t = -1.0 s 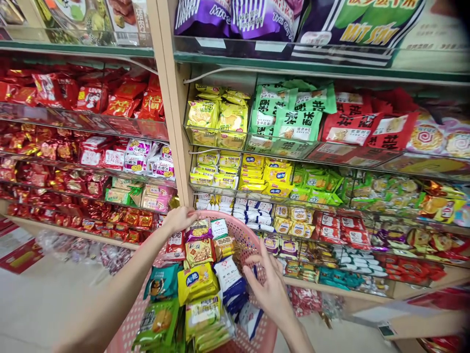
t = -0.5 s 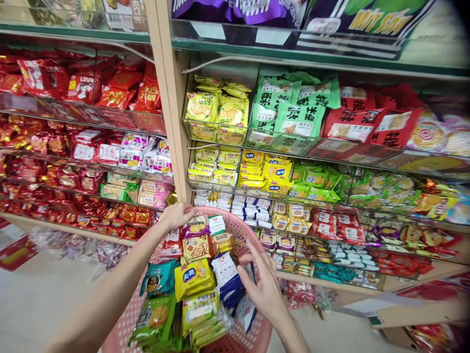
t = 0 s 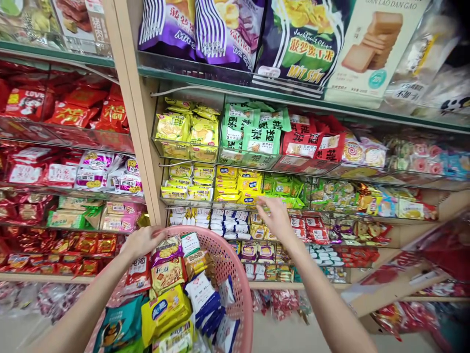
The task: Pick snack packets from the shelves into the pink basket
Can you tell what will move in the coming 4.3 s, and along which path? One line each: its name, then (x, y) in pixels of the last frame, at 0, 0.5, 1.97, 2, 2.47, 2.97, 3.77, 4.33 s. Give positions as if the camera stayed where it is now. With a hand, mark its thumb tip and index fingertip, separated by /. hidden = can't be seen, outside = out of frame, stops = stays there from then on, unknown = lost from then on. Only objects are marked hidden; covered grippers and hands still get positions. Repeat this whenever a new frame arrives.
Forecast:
pink plastic basket: (173, 309) (169, 312) (167, 313) (167, 313) (167, 314) (167, 330) stops
yellow snack packet with blue logo: (250, 182) hidden (241, 177) (241, 177) (240, 179) (182, 255) (162, 303) (169, 307)
right hand: (258, 208)/(255, 199) (244, 183)/(238, 175) (246, 181)/(243, 180) (246, 181)/(243, 180) (250, 177)/(248, 176) (200, 240)/(202, 243) (179, 291)/(188, 293) (192, 297)/(194, 309)

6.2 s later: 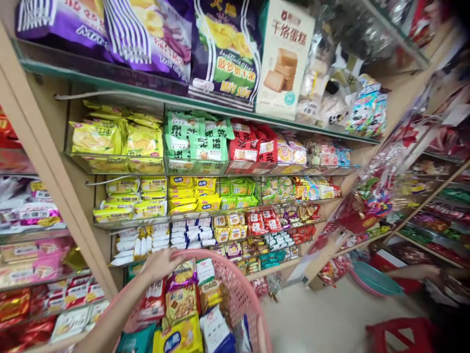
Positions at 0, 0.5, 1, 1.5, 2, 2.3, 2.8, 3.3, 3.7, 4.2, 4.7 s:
pink plastic basket: (189, 324) outside (210, 324) (227, 300) (244, 311) (239, 309) (236, 307) (233, 316) (230, 324) (230, 328) (228, 324)
yellow snack packet with blue logo: (178, 339) (191, 340) (208, 317) (226, 302) (240, 299) (237, 301) (232, 301) (230, 310) (227, 318) stops
left hand: (185, 254)/(179, 260) (189, 243)/(184, 257) (195, 234)/(189, 248) (214, 229)/(206, 237) (226, 225)/(216, 241) (221, 227)/(213, 244) (215, 229)/(206, 242) unknown

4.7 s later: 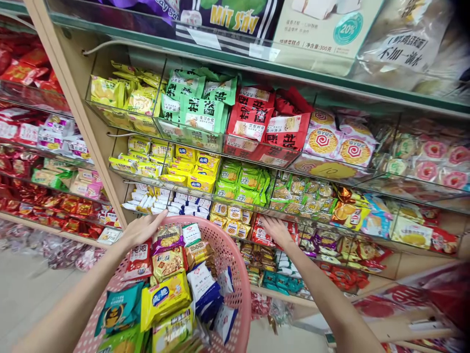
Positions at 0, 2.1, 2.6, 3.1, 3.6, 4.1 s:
pink plastic basket: (165, 302) (173, 302) (182, 303) (193, 305) (171, 306) (143, 322)
yellow snack packet with blue logo: (165, 298) (174, 295) (184, 296) (196, 298) (173, 302) (149, 314)
red and white snack packet: hidden (154, 245) (169, 246) (184, 247) (163, 254) (135, 263)
left hand: (166, 214)/(160, 229) (177, 208)/(180, 215) unknown
right hand: (268, 225)/(261, 217) (141, 250)/(168, 219) (256, 314)/(263, 287) outside/(293, 340) (246, 348)/(258, 332) (222, 352)/(233, 333)

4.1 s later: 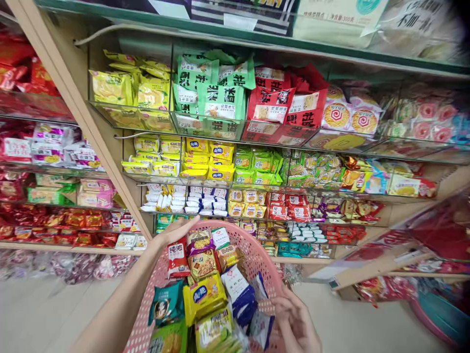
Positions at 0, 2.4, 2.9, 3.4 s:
pink plastic basket: (206, 302) (275, 243) (286, 238) (281, 272)
yellow snack packet with blue logo: (204, 296) hidden hidden (272, 267)
red and white snack packet: (177, 258) (245, 230) (260, 229) (246, 233)
left hand: (198, 218)/(197, 226) (267, 206)/(263, 211) (280, 203)/(275, 211) (266, 203)/(258, 206)

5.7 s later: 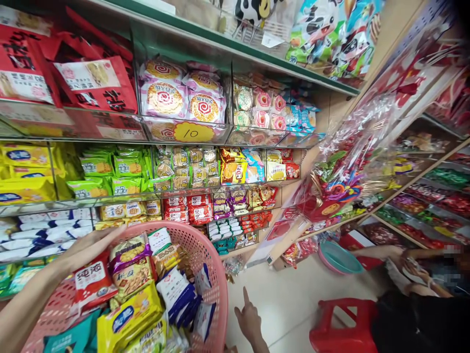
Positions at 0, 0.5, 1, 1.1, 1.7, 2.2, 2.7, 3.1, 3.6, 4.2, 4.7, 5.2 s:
pink plastic basket: hidden (133, 303) (120, 332) (116, 340) outside outside outside outside outside outside outside outside
yellow snack packet with blue logo: hidden (129, 320) (116, 341) (113, 346) outside outside outside outside outside outside outside outside
red and white snack packet: hidden (88, 289) (62, 311) (55, 316) outside outside outside outside outside outside outside outside

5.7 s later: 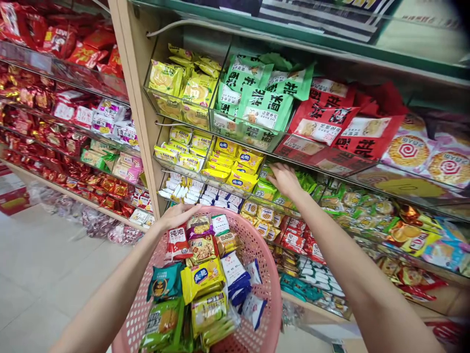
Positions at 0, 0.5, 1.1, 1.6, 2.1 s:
pink plastic basket: (200, 289) (202, 279) (203, 275) (205, 288) (210, 298)
yellow snack packet with blue logo: (203, 278) (202, 276) (202, 275) (206, 276) (212, 273)
green snack packet: hidden hidden (273, 172) (287, 188) (177, 304)
right hand: (269, 175)/(267, 167) (269, 176)/(268, 168) (271, 176)/(270, 160) (288, 193)/(287, 173) (180, 319)/(174, 295)

